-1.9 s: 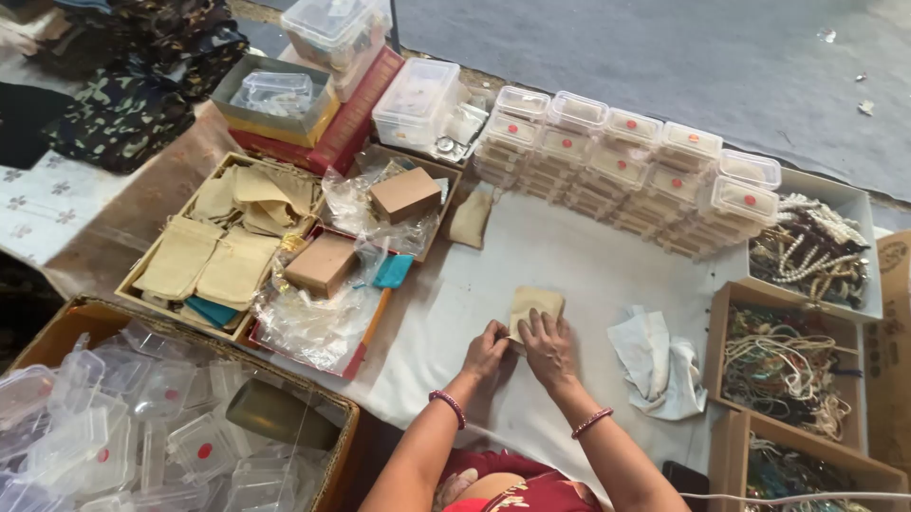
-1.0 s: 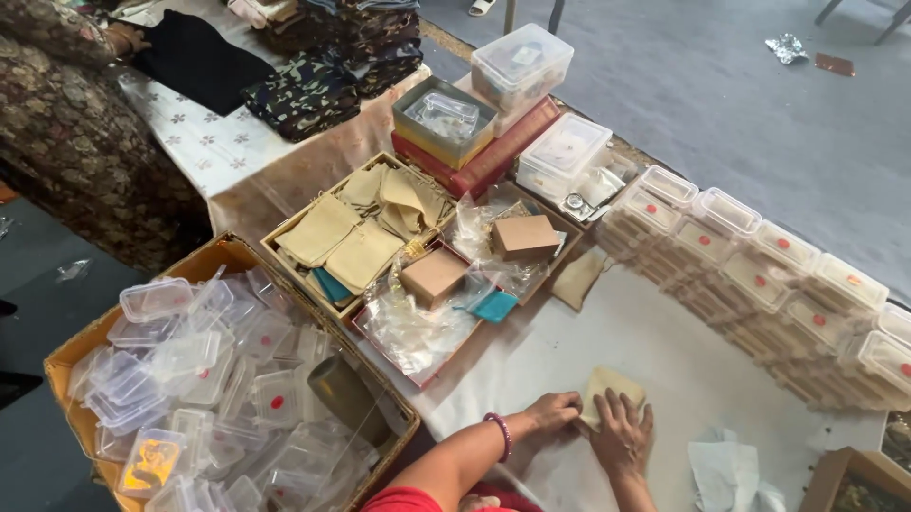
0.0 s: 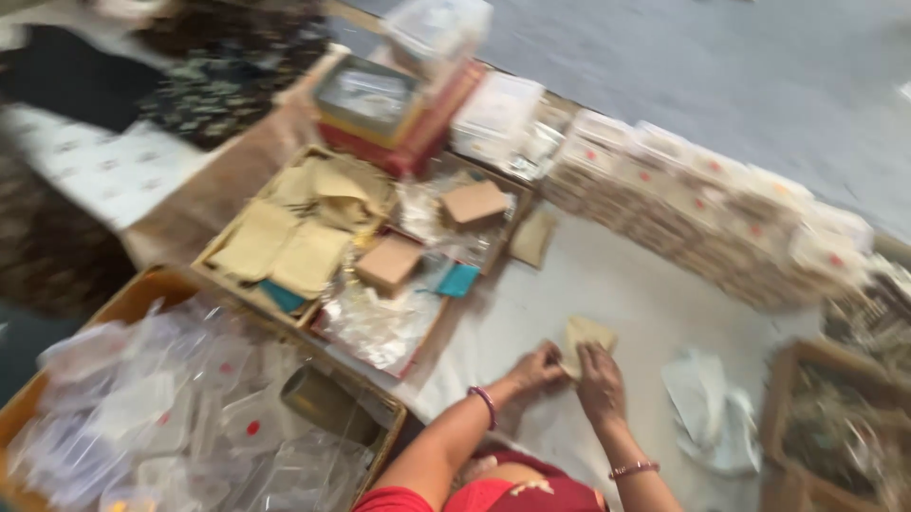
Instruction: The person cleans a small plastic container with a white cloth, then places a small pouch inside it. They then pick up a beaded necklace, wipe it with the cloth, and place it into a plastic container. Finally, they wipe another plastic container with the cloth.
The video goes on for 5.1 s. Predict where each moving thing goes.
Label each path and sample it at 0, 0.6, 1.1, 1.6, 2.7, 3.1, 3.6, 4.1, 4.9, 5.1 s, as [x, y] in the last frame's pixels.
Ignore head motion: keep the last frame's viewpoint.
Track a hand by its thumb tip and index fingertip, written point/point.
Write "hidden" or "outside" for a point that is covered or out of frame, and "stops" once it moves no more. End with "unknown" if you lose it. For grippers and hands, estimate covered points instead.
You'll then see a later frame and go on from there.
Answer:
small beige cloth pouch: [587, 344] [589, 359] [571, 365] [560, 359] [557, 364] [561, 362] [559, 365] stops
left hand: [564, 368]/[560, 353] [564, 353]/[583, 348] [570, 357]/[561, 349] [537, 368]/[542, 364] [537, 371]/[538, 363] [533, 368]/[535, 363] [529, 383]/[531, 373] [521, 396]/[551, 377] [524, 381]/[527, 376] [531, 398]/[529, 391]
right hand: [576, 377]/[582, 342] [600, 369]/[606, 353] [576, 366]/[573, 357] [580, 394]/[574, 383] [573, 379]/[570, 367] [564, 391]/[566, 385] [567, 403]/[566, 395] [564, 407]/[562, 396] [562, 409]/[553, 400] [562, 408]/[554, 399]

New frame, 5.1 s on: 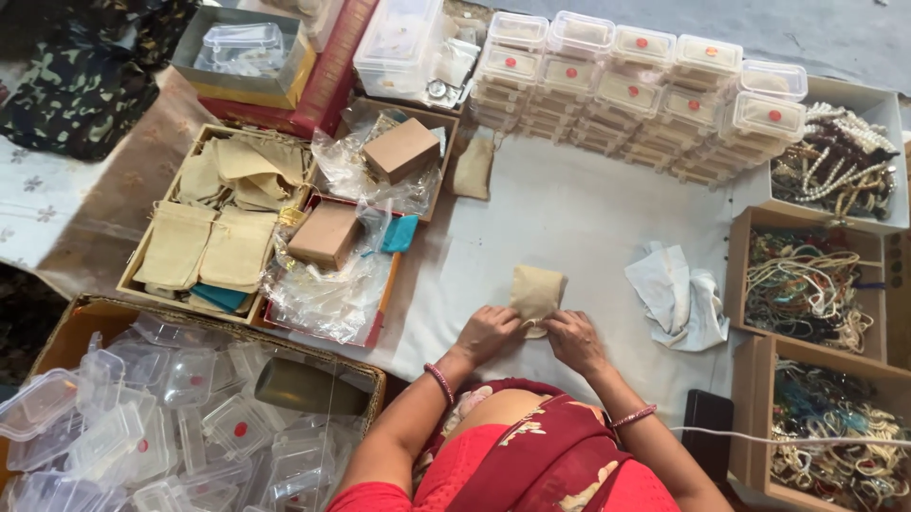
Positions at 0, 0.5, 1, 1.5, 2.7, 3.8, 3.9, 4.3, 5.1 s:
small beige cloth pouch: [537, 296] [540, 297] [547, 301] [548, 305] [547, 317] [545, 299] [542, 303] [535, 296] [537, 325]
left hand: [517, 330]/[513, 323] [519, 325]/[530, 312] [531, 284]/[545, 267] [541, 303]/[535, 284] [536, 301]/[534, 289] [536, 312]/[537, 304] [533, 322]/[534, 313] [534, 314]/[532, 304] [534, 301]/[523, 300]
right hand: [549, 330]/[539, 324] [552, 319]/[554, 305] [560, 299]/[561, 298] [560, 303]/[560, 297] [550, 305]/[556, 303] [550, 314]/[548, 310] [540, 332]/[542, 319] [540, 306]/[537, 291] [527, 332]/[531, 321]

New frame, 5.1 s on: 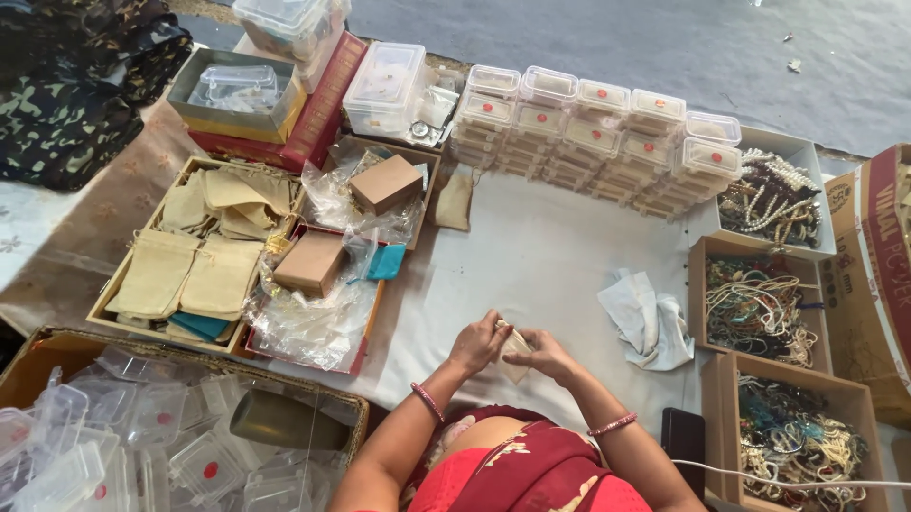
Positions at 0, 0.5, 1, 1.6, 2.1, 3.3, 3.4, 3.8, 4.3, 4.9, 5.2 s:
small beige cloth pouch: [515, 350] [551, 317] [548, 304] [547, 303] [559, 290] [574, 293] stops
white wiping cloth: [645, 320] [645, 320] [645, 320] [645, 320] [645, 320] [534, 293] [518, 291] [522, 291] [526, 290] [526, 306] [498, 288]
small clear plastic container with hinged lid: hidden hidden hidden outside [202, 394] [500, 329] [482, 308] [487, 313] [493, 319] [501, 326] [495, 318]
left hand: [512, 328]/[501, 326] [277, 355]/[269, 350] [268, 466]/[217, 484] [263, 508]/[263, 506] [187, 414]/[175, 411] [490, 298]/[497, 293] [476, 293]/[490, 285] [461, 279]/[489, 272] [473, 285]/[497, 289] [469, 282]/[495, 287] [457, 278]/[492, 283]
right hand: [505, 358]/[508, 348] [552, 319]/[547, 319] [553, 305]/[543, 308] [553, 305]/[544, 306] [564, 291]/[563, 287] [519, 319]/[512, 301] [492, 324]/[488, 295] [473, 332]/[486, 293] [490, 319]/[501, 291] [530, 304]/[543, 296] [464, 318]/[463, 297]

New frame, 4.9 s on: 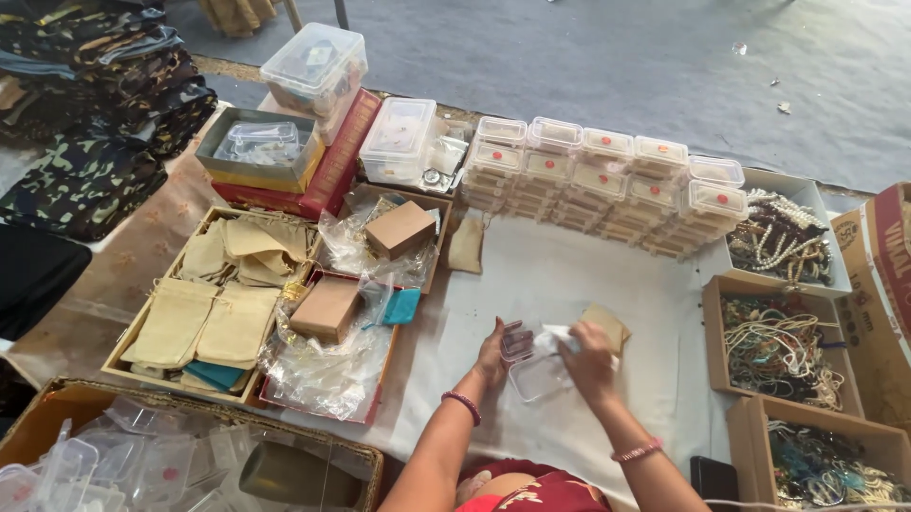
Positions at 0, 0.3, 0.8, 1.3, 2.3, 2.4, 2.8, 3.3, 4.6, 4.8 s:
white wiping cloth: [559, 341] [532, 325] [530, 326] [524, 322] [521, 319] [525, 317] [522, 314] [520, 320] [517, 331] [528, 327]
small clear plastic container with hinged lid: [530, 361] [524, 354] [543, 359] [530, 354] [508, 344] [503, 339] hidden hidden [505, 347] [516, 358]
left hand: [497, 317]/[522, 321] [486, 313]/[520, 318] [488, 314]/[521, 321] [485, 312]/[517, 318] [484, 317]/[508, 313] [484, 319]/[507, 315] [476, 313]/[507, 317] [478, 314]/[506, 316] [487, 317]/[507, 321] [493, 324]/[508, 322]
right hand: [561, 339]/[573, 331] [495, 354]/[493, 333] [501, 357]/[500, 329] [505, 344]/[509, 322] [510, 344]/[508, 330] [512, 343]/[509, 326] [499, 350]/[494, 328] [498, 348]/[491, 325] [502, 352]/[491, 336] [531, 339]/[521, 316]

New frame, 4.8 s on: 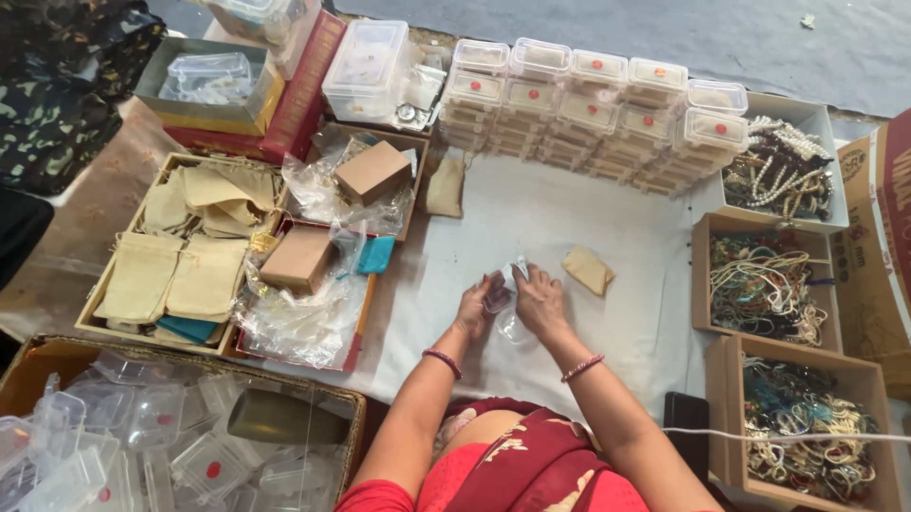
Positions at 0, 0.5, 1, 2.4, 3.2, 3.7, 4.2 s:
white wiping cloth: [520, 276] [498, 301] [521, 264] [527, 246] [538, 237] [534, 249] [532, 263]
small clear plastic container with hinged lid: [508, 307] [503, 311] [516, 293] [511, 283] [513, 262] [521, 266] [509, 260]
left hand: [484, 273]/[500, 271] [476, 266]/[497, 265] [515, 268]/[491, 248] [490, 261]/[530, 244] [498, 261]/[531, 248] [516, 273]/[535, 250] [485, 252]/[519, 231]
right hand: [523, 288]/[512, 264] [505, 293]/[500, 285] [522, 274]/[533, 261] [523, 271]/[544, 232] [521, 277]/[522, 245] [531, 265]/[546, 247] [509, 298]/[511, 282]

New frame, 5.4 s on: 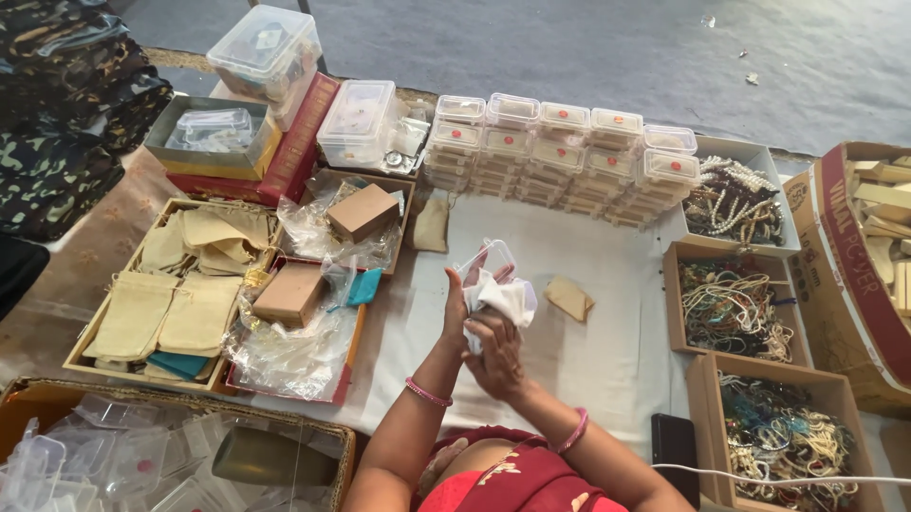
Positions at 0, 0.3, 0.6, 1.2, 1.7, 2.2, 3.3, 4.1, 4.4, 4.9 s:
white wiping cloth: [498, 300] [530, 279] [533, 295] [498, 308] [523, 317] [498, 299] [508, 300] [496, 327] [515, 320] [564, 327]
small clear plastic container with hinged lid: [492, 279] [503, 282] [514, 289] [519, 306] [496, 295] [490, 283] [497, 319] [481, 339] [488, 339] [504, 331]
left hand: [447, 269]/[488, 250] [497, 281]/[510, 259] [503, 285]/[518, 263] [512, 301]/[523, 281] [505, 299]/[491, 262] [497, 290]/[460, 266] [477, 308]/[497, 307] [455, 307]/[484, 316] [478, 318]/[488, 317] [487, 316]/[483, 307]
right hand: [461, 351]/[468, 323] [510, 299]/[510, 276] [560, 273]/[533, 265] [535, 286]/[517, 286] [520, 282]/[513, 281] [496, 313]/[495, 305] [484, 329]/[495, 308] [503, 367]/[486, 355] [499, 348]/[503, 336] [587, 311]/[579, 317]

